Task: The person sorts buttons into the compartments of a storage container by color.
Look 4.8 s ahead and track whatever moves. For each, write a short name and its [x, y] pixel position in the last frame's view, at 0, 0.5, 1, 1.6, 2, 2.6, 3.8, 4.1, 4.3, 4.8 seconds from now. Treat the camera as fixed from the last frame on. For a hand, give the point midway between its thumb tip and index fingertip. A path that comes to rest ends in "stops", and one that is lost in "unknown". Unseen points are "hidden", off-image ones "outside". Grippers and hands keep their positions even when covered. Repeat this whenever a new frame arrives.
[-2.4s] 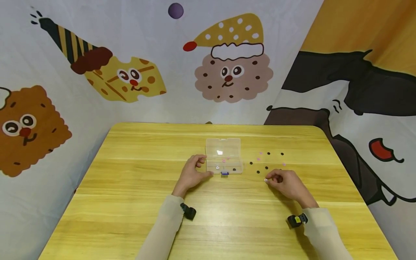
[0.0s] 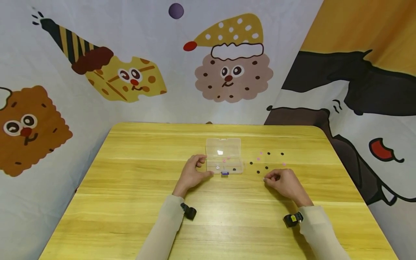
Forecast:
small white button: [265, 180] [264, 180] [264, 179] [263, 179] [263, 179] [262, 179] [258, 172] [254, 171] [250, 170] [240, 168]
right hand: [267, 181] [267, 181] [267, 180] [266, 181] [265, 182] [265, 181] [260, 175] [256, 174] [252, 172] [241, 170]

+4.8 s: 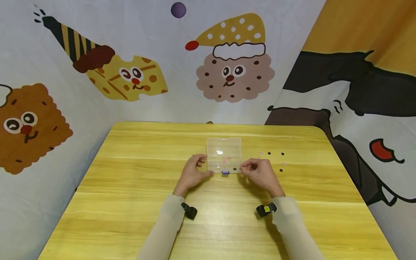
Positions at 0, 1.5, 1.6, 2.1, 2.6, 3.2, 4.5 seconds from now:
small white button: [240, 168] [221, 163] [221, 163] [220, 166] stops
right hand: [242, 170] [223, 164] [224, 165] [235, 167] [244, 166] [256, 170] [261, 173]

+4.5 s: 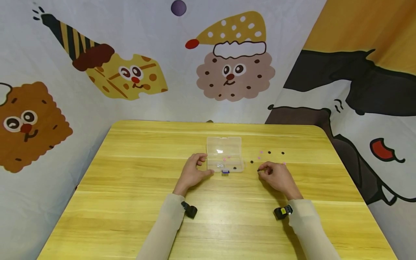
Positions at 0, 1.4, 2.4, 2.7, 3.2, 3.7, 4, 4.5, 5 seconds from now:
small black button: [259, 170] [258, 171] [258, 171] [257, 171] [254, 171] [251, 170] [249, 169] [244, 165] [237, 161]
right hand: [261, 172] [261, 174] [261, 174] [260, 174] [257, 173] [254, 172] [251, 170] [247, 168] [240, 164]

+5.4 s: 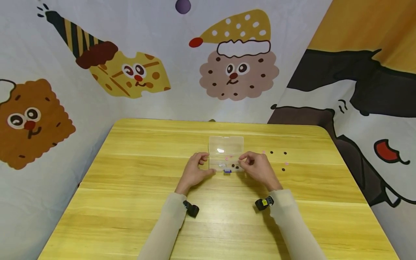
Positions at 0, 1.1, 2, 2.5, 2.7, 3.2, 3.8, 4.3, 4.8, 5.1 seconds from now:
right hand: [241, 162] [253, 164] [262, 164] [257, 164] stops

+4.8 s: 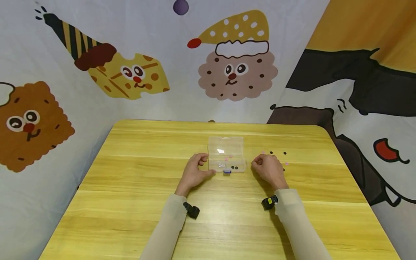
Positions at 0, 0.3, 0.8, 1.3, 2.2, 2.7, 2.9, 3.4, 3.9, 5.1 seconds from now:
small black button: [253, 161] [253, 162] [252, 162] [251, 161] [245, 160] [238, 161] [235, 163] [236, 164] [240, 169] [240, 169]
right hand: [256, 164] [256, 164] [255, 164] [254, 162] [248, 162] [241, 163] [238, 164] [237, 164] [242, 161] [265, 165]

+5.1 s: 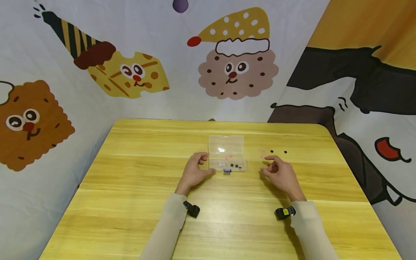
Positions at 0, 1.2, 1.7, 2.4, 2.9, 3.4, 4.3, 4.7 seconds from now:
small black button: hidden [269, 165] [269, 166] [269, 167] [267, 167] [264, 167] [253, 166] [250, 164]
right hand: [265, 164] [272, 167] [272, 167] [273, 168] [272, 168] [267, 169] [256, 167] [252, 166]

